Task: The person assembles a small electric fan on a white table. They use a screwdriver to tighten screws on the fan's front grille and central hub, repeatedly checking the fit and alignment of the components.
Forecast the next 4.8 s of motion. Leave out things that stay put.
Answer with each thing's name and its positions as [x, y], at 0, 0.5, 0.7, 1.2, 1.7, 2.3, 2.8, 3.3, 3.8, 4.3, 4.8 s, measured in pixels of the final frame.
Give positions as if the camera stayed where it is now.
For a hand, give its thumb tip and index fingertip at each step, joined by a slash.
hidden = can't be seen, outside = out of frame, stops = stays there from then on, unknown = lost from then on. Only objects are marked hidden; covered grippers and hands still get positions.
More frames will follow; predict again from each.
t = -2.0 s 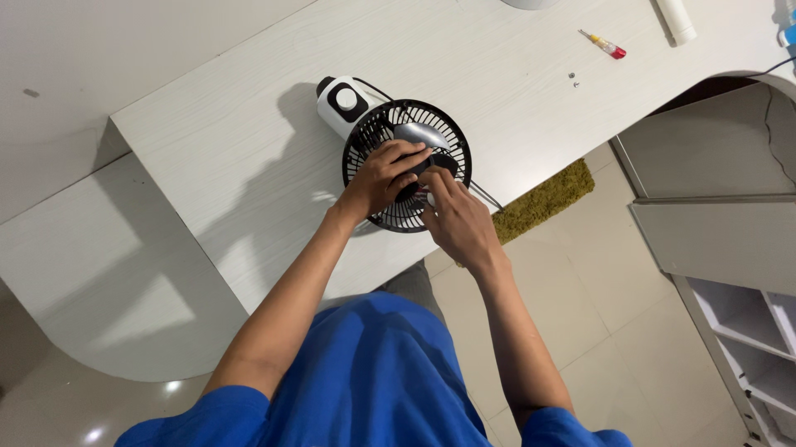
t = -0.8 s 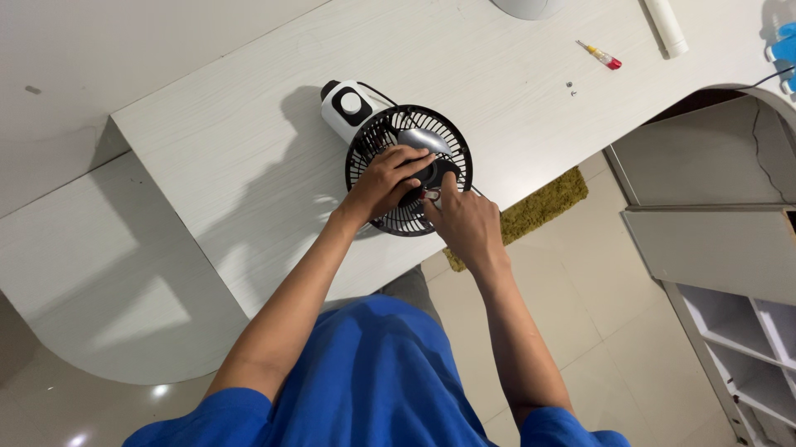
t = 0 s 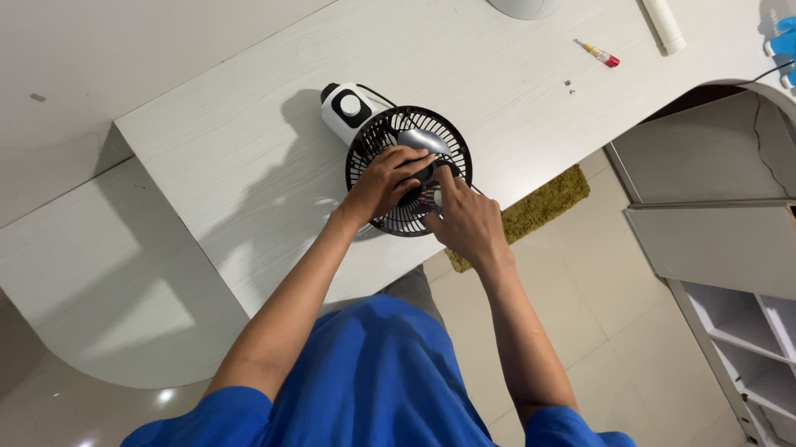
right hand: [432, 211]/[443, 179] [423, 207]/[446, 190] [432, 210]/[439, 180] [429, 207]/[442, 184] [423, 203]/[444, 196] [420, 194]/[436, 187] [417, 206]/[441, 198] [423, 207]/[441, 191] [427, 213]/[445, 189] [429, 210]/[445, 183] [420, 200]/[445, 197]

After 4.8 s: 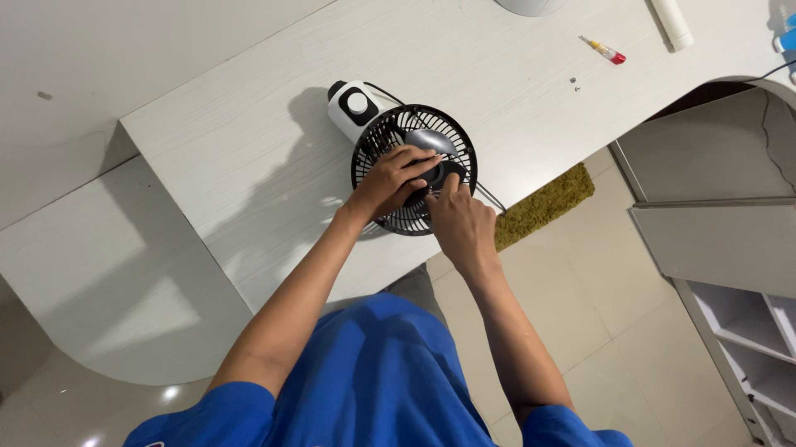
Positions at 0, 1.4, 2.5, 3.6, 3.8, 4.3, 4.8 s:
right hand: [426, 198]/[451, 195] [432, 213]/[447, 182] [429, 206]/[448, 187] [426, 209]/[453, 196] [437, 209]/[448, 184] [428, 207]/[452, 180] [421, 204]/[452, 198]

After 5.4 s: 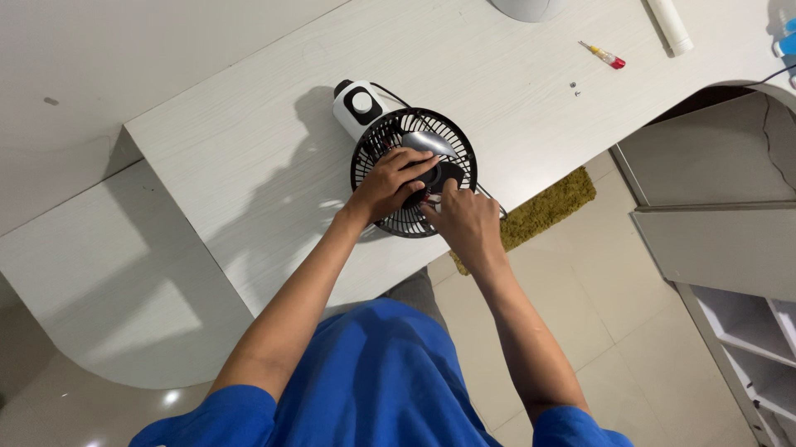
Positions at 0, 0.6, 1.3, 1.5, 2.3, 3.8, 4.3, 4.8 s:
right hand: [422, 208]/[452, 205] [422, 214]/[446, 204] [422, 204]/[443, 199] [427, 210]/[442, 184] [425, 214]/[437, 188] [431, 202]/[448, 177] [420, 205]/[442, 187] [423, 206]/[445, 191]

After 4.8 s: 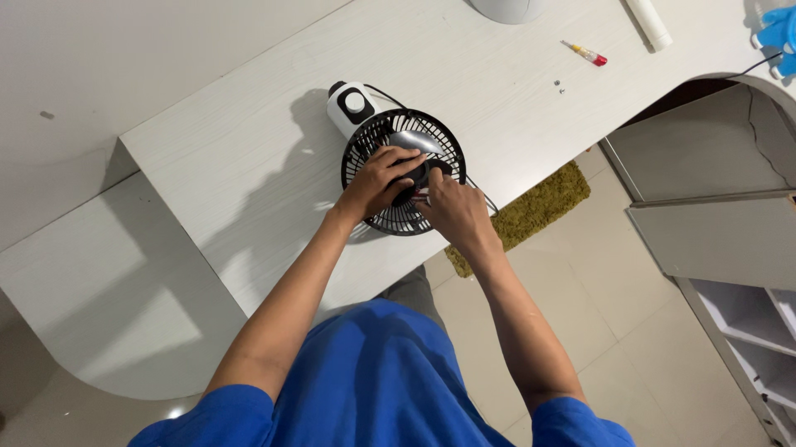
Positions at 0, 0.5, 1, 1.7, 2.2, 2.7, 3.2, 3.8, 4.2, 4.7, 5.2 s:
black and white desk fan: [397, 165] [398, 166] [397, 165] [397, 165] [398, 165] [398, 164] [401, 161] [399, 165] [398, 163] [395, 176] [416, 169]
long screwdriver with red and white handle: [419, 197] [422, 201] [424, 200] [419, 200] [419, 198] [426, 200] [501, 231] [464, 210] [470, 188] [484, 184] [512, 149]
left hand: [414, 184]/[425, 157] [415, 184]/[425, 157] [412, 185]/[425, 158] [414, 184]/[425, 158] [415, 185]/[425, 158] [413, 181]/[425, 156] [389, 204]/[398, 178] [391, 238]/[397, 230] [424, 235]/[427, 228] [437, 243]/[440, 229] [480, 217]/[479, 210]
right hand: [417, 204]/[439, 189] [428, 208]/[435, 191] [434, 205]/[438, 176] [419, 208]/[439, 184] [414, 204]/[438, 191] [420, 203]/[445, 206] [532, 255]/[527, 256] [441, 227]/[451, 230] [448, 213]/[462, 211] [462, 209]/[473, 209] [489, 185]/[495, 173]

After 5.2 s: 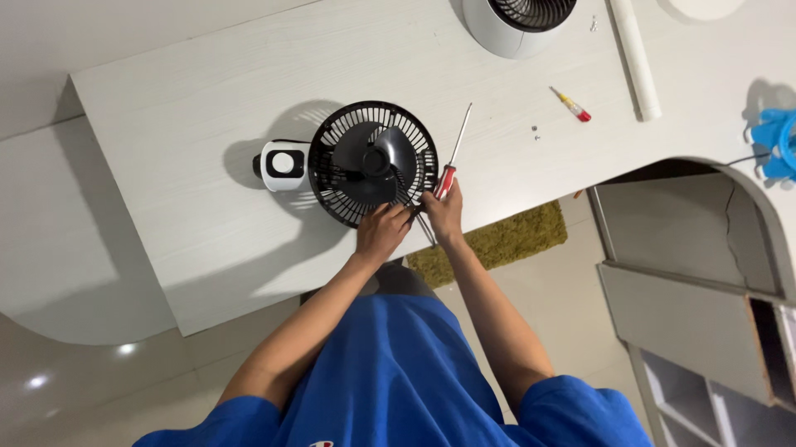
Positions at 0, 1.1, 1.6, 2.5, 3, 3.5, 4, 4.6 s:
black and white desk fan: [364, 164] [391, 154] [393, 148] [425, 139] stops
long screwdriver with red and white handle: [453, 161] [476, 107] [489, 142] [542, 161] [568, 128] [563, 128] [580, 128] [548, 196]
small metal screw: [537, 138] [537, 138] [537, 138] [537, 138] [537, 138] [538, 140] [559, 136] [508, 168]
left hand: [407, 222]/[407, 215] [424, 216]/[420, 200] [417, 213]/[418, 198] [527, 174]/[536, 160] [549, 138]/[553, 122] [541, 140]/[540, 140] [564, 136]/[561, 135] [508, 163]/[502, 162]
right hand: [425, 193]/[433, 181] [461, 141]/[472, 139] [468, 168]/[478, 164] [539, 179]/[535, 186] [568, 145]/[576, 146] [563, 144]/[571, 142] [580, 146]/[587, 147] [557, 213]/[554, 199]

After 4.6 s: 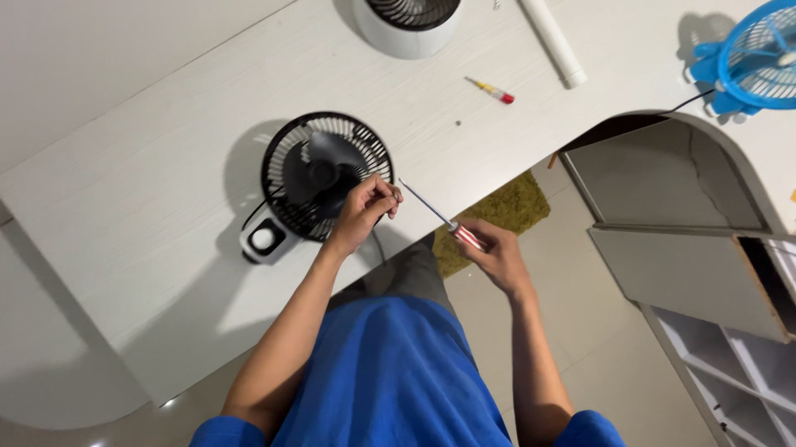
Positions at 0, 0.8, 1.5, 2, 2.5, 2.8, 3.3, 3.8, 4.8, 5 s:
black and white desk fan: [321, 183] [321, 183] [321, 183] [321, 183] [321, 183] [321, 183] [321, 183] [334, 171] stops
long screwdriver with red and white handle: [448, 223] [403, 272] [411, 272] [418, 267] [410, 257] [412, 254] [417, 254] [423, 254] [399, 231] [399, 230]
small metal screw: [399, 201] [346, 233] [352, 247] [357, 239] [360, 222] [363, 218] [372, 218] [378, 213] [360, 184] [361, 184]
left hand: [394, 198]/[387, 200] [334, 238]/[329, 236] [347, 251]/[344, 249] [355, 243]/[352, 241] [356, 223]/[357, 221] [358, 219]/[363, 215] [333, 198]/[340, 188] [338, 180]/[351, 157] [330, 170]/[348, 153] [330, 170]/[349, 154]
right hand: [458, 241]/[456, 224] [415, 291]/[415, 270] [428, 285]/[427, 267] [434, 282]/[432, 268] [424, 274]/[422, 256] [423, 273]/[423, 254] [427, 273]/[426, 255] [433, 273]/[432, 257] [407, 251]/[411, 237] [407, 249]/[409, 235]

